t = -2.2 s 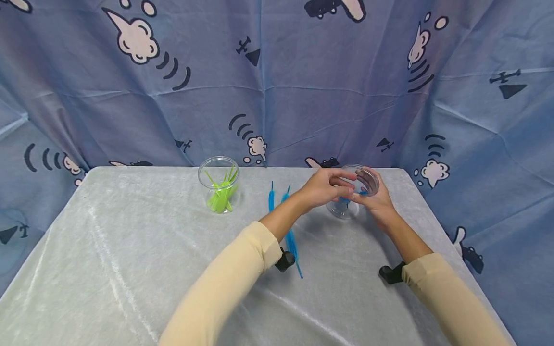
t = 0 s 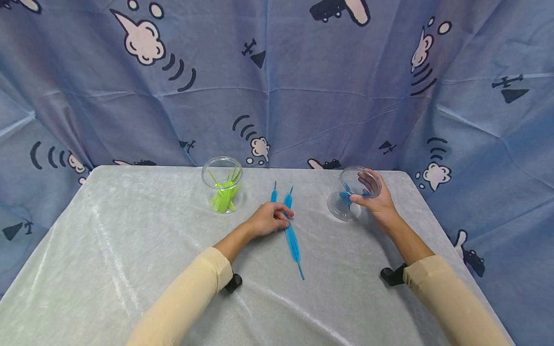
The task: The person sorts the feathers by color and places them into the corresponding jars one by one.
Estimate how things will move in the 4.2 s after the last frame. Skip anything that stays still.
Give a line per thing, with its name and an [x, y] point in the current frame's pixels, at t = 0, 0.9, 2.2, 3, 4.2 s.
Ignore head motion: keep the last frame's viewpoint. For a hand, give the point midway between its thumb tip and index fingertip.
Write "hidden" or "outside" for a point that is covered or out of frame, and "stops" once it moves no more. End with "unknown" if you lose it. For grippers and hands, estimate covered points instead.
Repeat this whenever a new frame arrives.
long blue feather: [293, 244] [296, 209] [331, 157] [352, 169] [355, 192]
left hand: [300, 220] [300, 184] [324, 139] [347, 154] [364, 180]

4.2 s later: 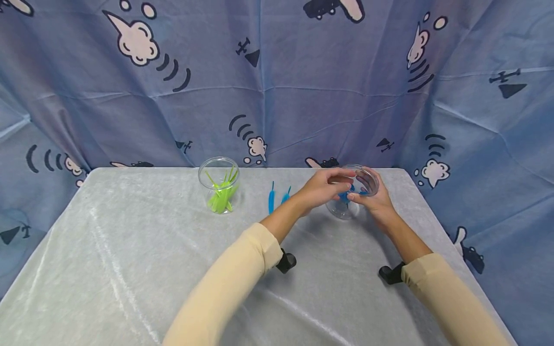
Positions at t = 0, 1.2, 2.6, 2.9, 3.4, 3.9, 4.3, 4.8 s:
blue feather: [271, 200] [271, 200] [271, 197] [272, 196] [276, 195] [293, 181] [314, 173] [336, 169]
left hand: [360, 178] [287, 180] [282, 194] [280, 194] [283, 191] [299, 179] [320, 169] [342, 165]

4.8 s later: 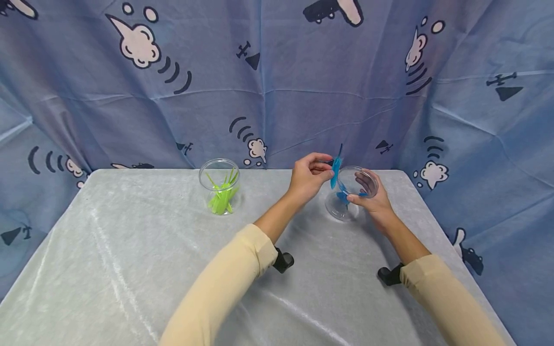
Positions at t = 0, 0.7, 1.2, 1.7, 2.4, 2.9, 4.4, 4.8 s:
blue feather: [336, 170] [350, 176] [351, 183] [354, 174] [350, 181] [371, 192] hidden hidden
left hand: [342, 166] [358, 173] [358, 182] [361, 174] [359, 180] [361, 185] [307, 178] [296, 190]

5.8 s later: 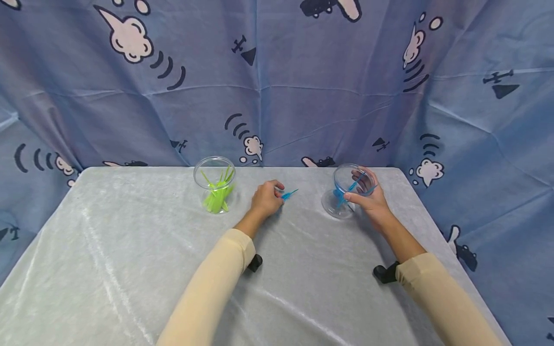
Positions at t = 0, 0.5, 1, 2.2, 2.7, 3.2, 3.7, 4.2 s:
blue feather: [286, 197] [299, 188] [312, 177] [349, 166] [352, 175] [351, 180] [357, 184] [357, 184]
left hand: [292, 194] [306, 186] [323, 173] [359, 162] [361, 172] [361, 176] [360, 175] [343, 174]

